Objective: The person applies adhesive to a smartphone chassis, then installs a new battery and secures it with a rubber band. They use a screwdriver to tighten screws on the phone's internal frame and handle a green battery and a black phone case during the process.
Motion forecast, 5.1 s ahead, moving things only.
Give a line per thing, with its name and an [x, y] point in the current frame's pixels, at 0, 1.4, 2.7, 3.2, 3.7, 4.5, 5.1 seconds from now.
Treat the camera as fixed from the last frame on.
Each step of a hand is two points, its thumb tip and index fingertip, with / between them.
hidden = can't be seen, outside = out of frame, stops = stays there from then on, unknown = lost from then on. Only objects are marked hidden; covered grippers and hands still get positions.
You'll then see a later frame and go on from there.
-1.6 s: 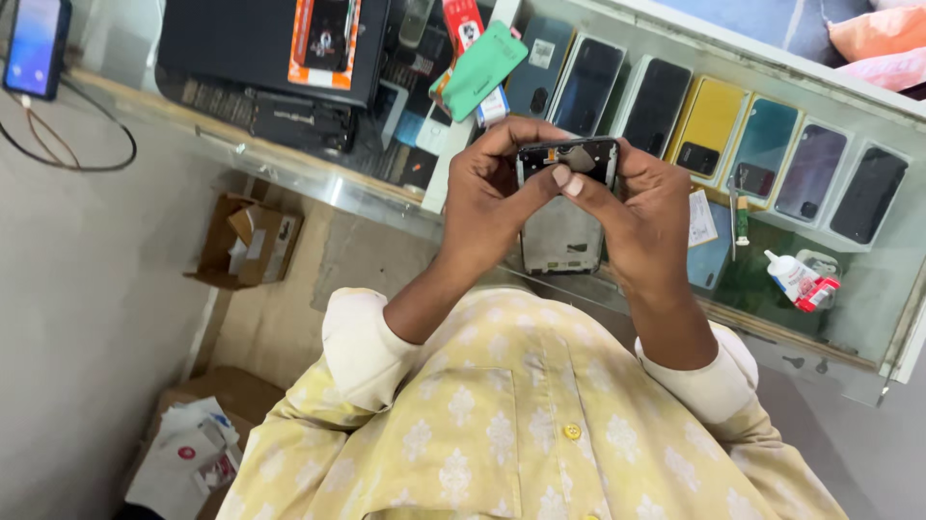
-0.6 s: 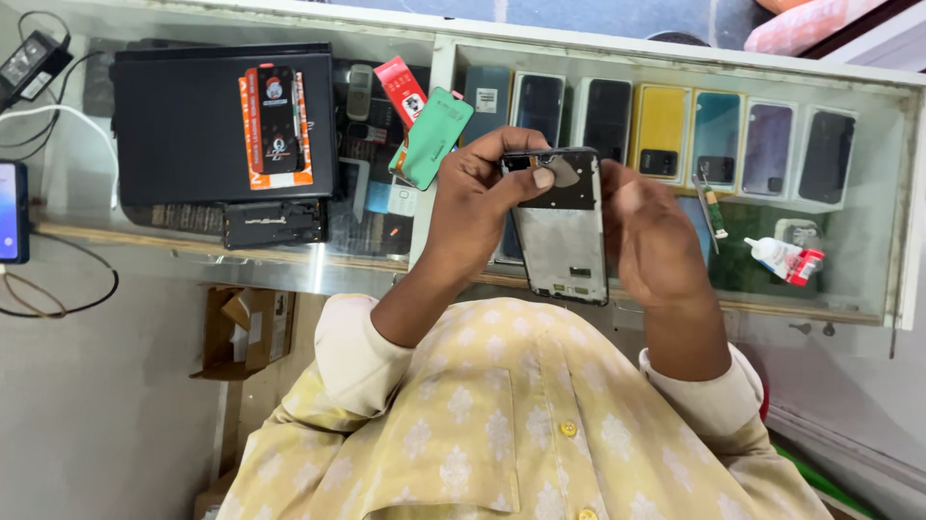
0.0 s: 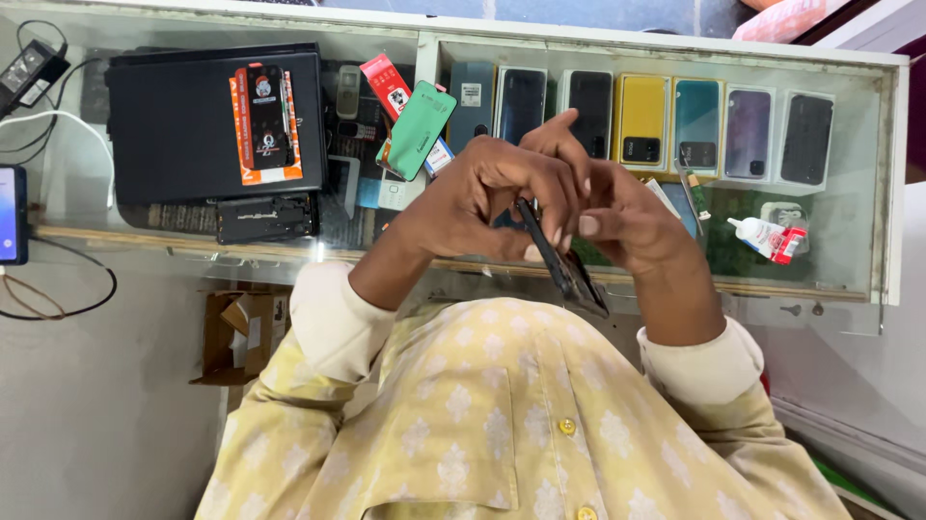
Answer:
smartphone chassis: [560, 260] [558, 250] [410, 302] [427, 294] [465, 283] [501, 285] [504, 250]
replacement phone screen with green backing: [418, 130] [418, 130] [439, 131] [488, 98] [592, 252] [595, 277] [608, 280]
left hand: [537, 260]/[539, 241] [534, 227]/[529, 223] [367, 288]/[373, 274] [376, 275]/[386, 266] [435, 244]/[451, 243] [505, 250]/[509, 249] [516, 240]/[451, 187]
right hand: [591, 220]/[554, 187] [544, 225]/[541, 217] [443, 95]/[456, 104] [510, 52]/[498, 42] [616, 210]/[581, 221] [608, 237]/[590, 252] [619, 226]/[583, 207]

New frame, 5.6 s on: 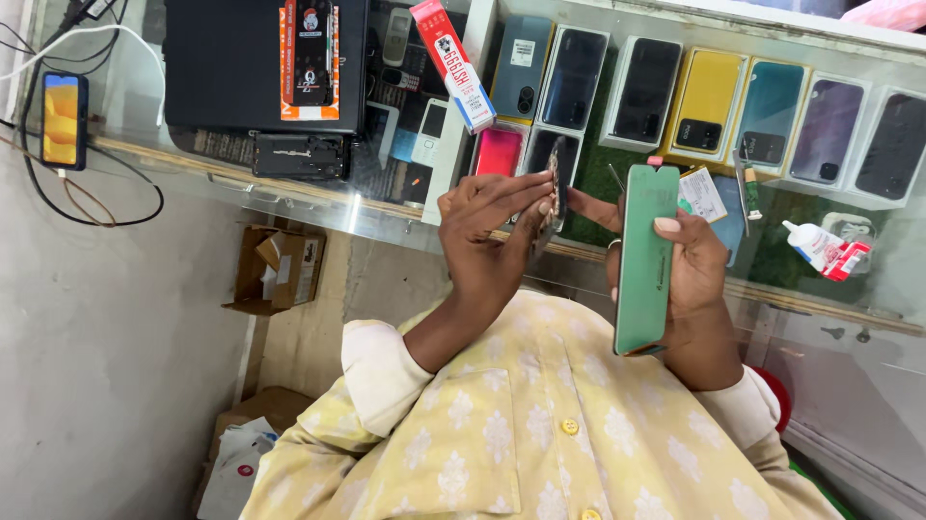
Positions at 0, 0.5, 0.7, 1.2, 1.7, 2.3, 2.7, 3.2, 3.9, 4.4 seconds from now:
smartphone chassis: [553, 199] [550, 188] [541, 194] [504, 207] [516, 221] [532, 229] [541, 238] [535, 227] [532, 222] [539, 225]
replacement phone screen with green backing: [645, 260] [648, 260] [634, 265] [673, 293] [683, 296] [794, 256] [791, 263] [734, 311] [705, 304] [726, 317]
left hand: [544, 204]/[549, 186] [562, 217]/[543, 172] [545, 200]/[534, 179] [500, 176]/[497, 175] [497, 182]/[496, 180] [504, 193]/[494, 191] [507, 203]/[500, 176] [504, 199]/[489, 171] [504, 195]/[481, 168] [507, 195]/[484, 162]
right hand: [673, 220]/[645, 168] [675, 218]/[639, 176] [651, 228]/[631, 162] [705, 259]/[656, 234] [759, 284]/[655, 255] [860, 291]/[775, 240] [816, 305]/[762, 241] [670, 345]/[803, 274] [642, 344]/[768, 271] [662, 353]/[799, 281]

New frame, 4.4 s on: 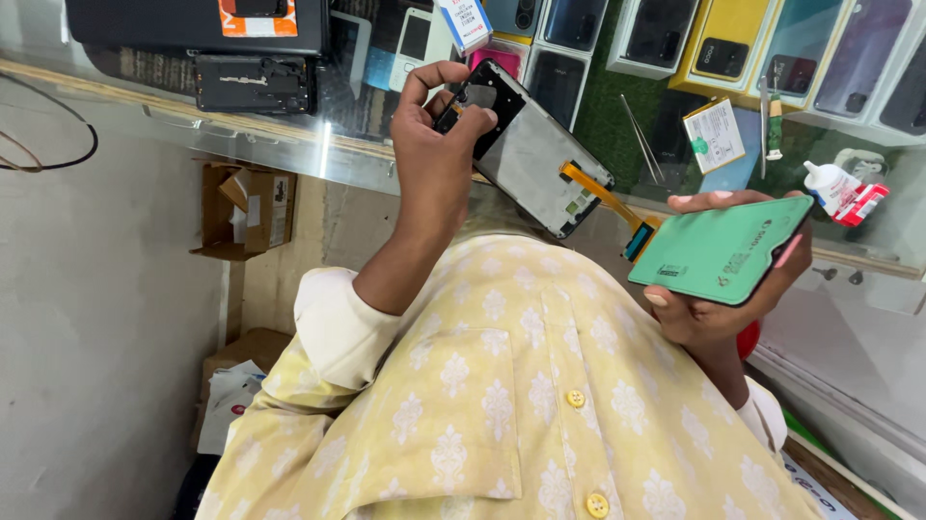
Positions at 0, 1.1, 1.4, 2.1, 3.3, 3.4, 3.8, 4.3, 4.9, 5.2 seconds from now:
smartphone chassis: [527, 150] [526, 163] [518, 156] [534, 159] [559, 191] [558, 192] hidden hidden hidden hidden
replacement phone screen with green backing: [721, 250] [755, 316] [754, 314] [607, 195] [584, 194] [583, 195] [578, 195] [581, 200] [581, 206] [581, 208]
left hand: [491, 115]/[465, 73] [480, 126]/[453, 84] [471, 123]/[440, 78] [520, 141]/[492, 98] [499, 130]/[558, 126] [496, 128]/[559, 128] [499, 132]/[553, 136] [497, 137]/[555, 141] [556, 179]/[569, 154] [567, 188]/[571, 170]
right hand: [650, 288]/[803, 212] [661, 326]/[850, 269] [663, 329]/[846, 262] [559, 249]/[665, 156] [560, 243]/[615, 156] [558, 245]/[613, 159] [550, 247]/[604, 160] [553, 252]/[602, 167] [553, 258]/[604, 173] [550, 260]/[603, 175]

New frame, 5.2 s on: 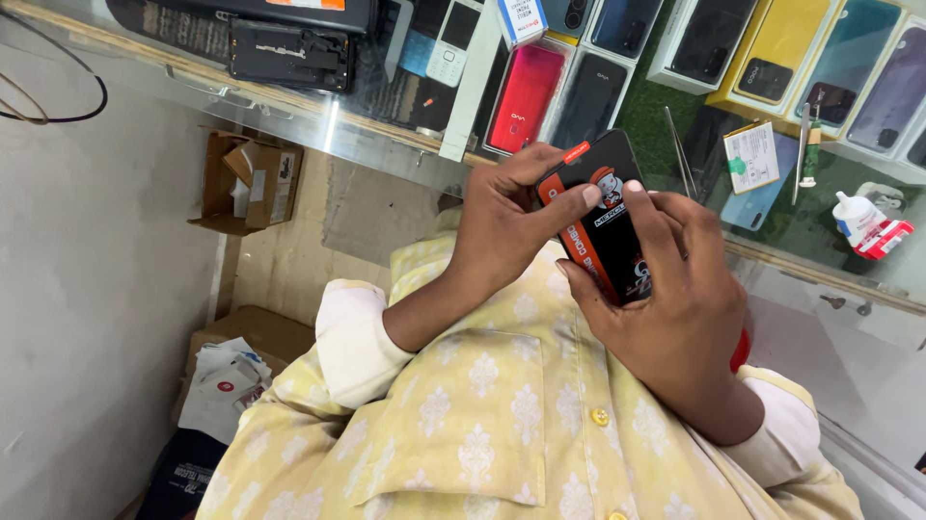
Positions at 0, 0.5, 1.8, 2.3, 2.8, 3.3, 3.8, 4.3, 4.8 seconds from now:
replacement phone screen with green backing: [603, 217] [598, 226] [633, 243] [607, 207] [589, 183] [572, 176] [574, 172] [577, 159] [587, 168]
left hand: [591, 195]/[596, 177] [577, 197]/[591, 181] [602, 226]/[607, 191] [537, 141]/[553, 114] [506, 97]/[518, 102] [470, 91]/[501, 90] [467, 99]/[491, 100] [466, 98]/[491, 108] [469, 123]/[491, 107]
right hand: [567, 265]/[632, 186] [564, 270]/[631, 196] [601, 287]/[672, 213] [652, 293]/[818, 197] [673, 280]/[672, 216] [666, 263]/[676, 241] [686, 244]/[680, 211] [641, 258]/[682, 203] [695, 237]/[693, 218]

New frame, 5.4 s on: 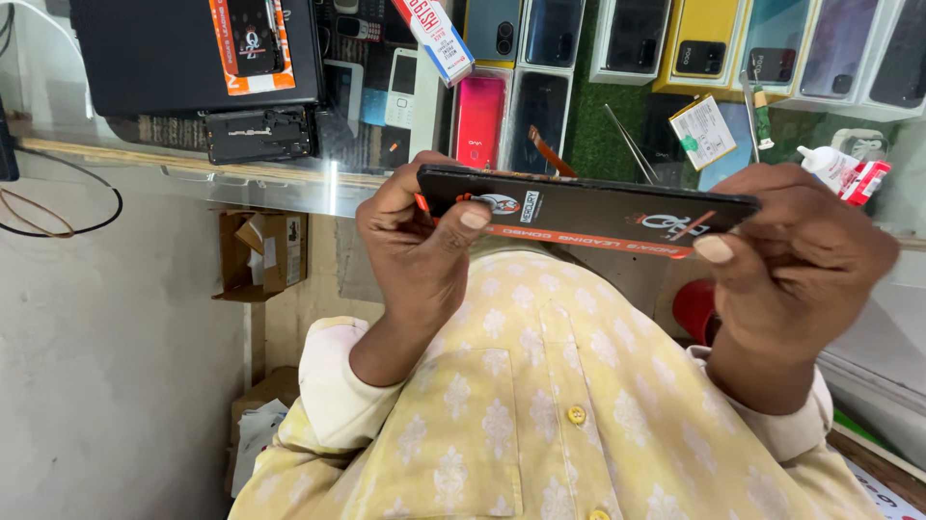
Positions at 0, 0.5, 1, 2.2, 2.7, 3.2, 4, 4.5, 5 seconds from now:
smartphone chassis: [586, 188] [568, 230] [556, 182] [574, 175] [585, 261] [610, 205] [620, 228] [633, 248] [634, 253]
replacement phone screen with green backing: [583, 214] [567, 245] [560, 198] [571, 190] hidden hidden hidden hidden hidden
left hand: [478, 207]/[471, 194] [455, 226]/[453, 197] [454, 168]/[455, 143] [483, 162]/[490, 140] [507, 163]/[498, 122] [509, 155]/[556, 125] [574, 210]/[596, 182] [596, 254]/[613, 207] [596, 260]/[609, 211]
right hand: [706, 241]/[731, 218] [687, 253]/[722, 218] [632, 245]/[692, 196] [656, 233]/[694, 186] [698, 361]/[693, 353] [673, 307]/[635, 325] [604, 267]/[665, 133] [606, 273]/[636, 202] [613, 284]/[638, 227]

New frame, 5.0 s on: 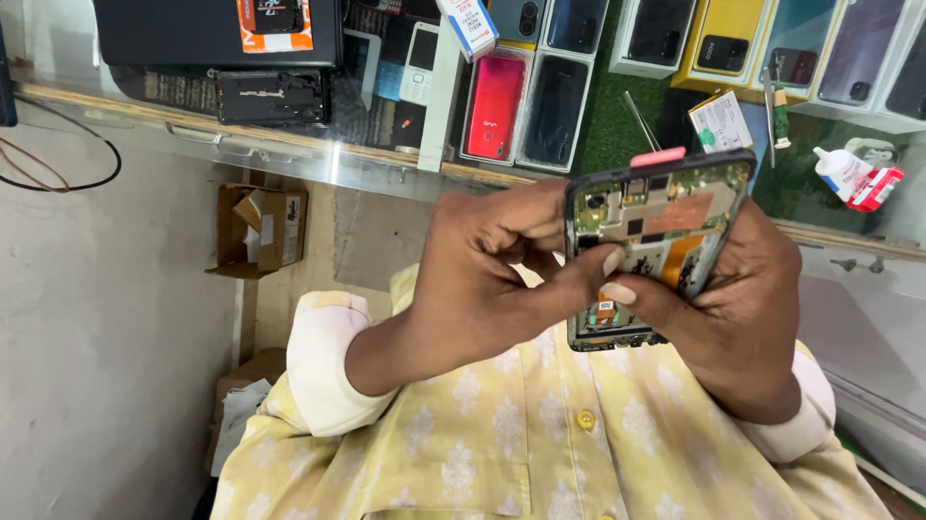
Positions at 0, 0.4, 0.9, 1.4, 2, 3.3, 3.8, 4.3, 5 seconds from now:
smartphone chassis: [648, 250] [640, 252] [600, 229] [547, 205] [555, 174] [589, 175] [599, 201] [615, 214] [634, 234]
white phone battery with green sticker: [721, 124] [721, 124] [721, 124] [721, 124] [715, 140] [595, 184] [602, 206] [628, 223] [648, 246]
left hand: [611, 253]/[628, 204] [604, 250]/[610, 231] [571, 209]/[588, 179] [529, 166]/[538, 151] [516, 147]/[522, 115] [550, 139]/[557, 97] [564, 157]/[580, 133] [615, 225]/[618, 179] [605, 271]/[624, 204]
right hand: [623, 281]/[651, 225] [612, 278]/[639, 220] [576, 241]/[599, 182] [709, 143]/[719, 114] [692, 154]/[737, 117] [591, 241]/[620, 177] [609, 226]/[633, 194] [625, 239]/[668, 164] [644, 253]/[648, 219]

